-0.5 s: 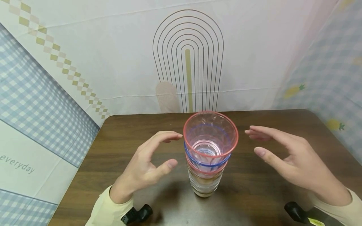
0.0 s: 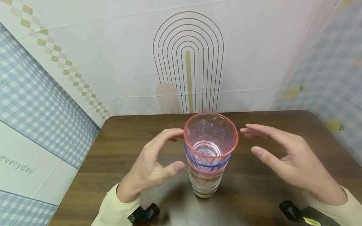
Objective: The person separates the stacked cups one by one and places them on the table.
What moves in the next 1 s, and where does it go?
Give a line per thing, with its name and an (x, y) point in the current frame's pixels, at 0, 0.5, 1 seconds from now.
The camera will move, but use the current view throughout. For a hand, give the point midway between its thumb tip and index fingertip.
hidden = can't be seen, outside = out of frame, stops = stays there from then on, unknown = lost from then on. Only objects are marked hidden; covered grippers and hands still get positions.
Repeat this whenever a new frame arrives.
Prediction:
left hand: (186, 146) (188, 145) (194, 146)
right hand: (250, 137) (247, 137) (240, 135)

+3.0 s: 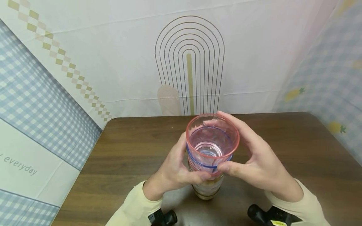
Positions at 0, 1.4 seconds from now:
pink transparent cup: (212, 141) (222, 126)
left hand: (209, 148) (213, 141)
right hand: (218, 139) (225, 123)

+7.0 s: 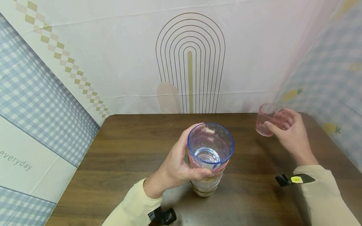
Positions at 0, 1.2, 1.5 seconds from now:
pink transparent cup: (270, 120) (263, 122) (261, 122)
right hand: (276, 116) (268, 119) (266, 119)

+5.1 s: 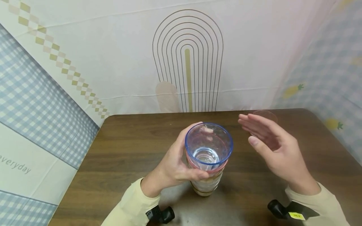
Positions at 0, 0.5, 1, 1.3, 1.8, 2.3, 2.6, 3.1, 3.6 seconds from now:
left hand: (208, 146) (208, 151) (206, 152) (207, 153) (209, 155) stops
right hand: (250, 128) (234, 134) (229, 137) (227, 140) (223, 143) (217, 145) (215, 146) (216, 144) (216, 140)

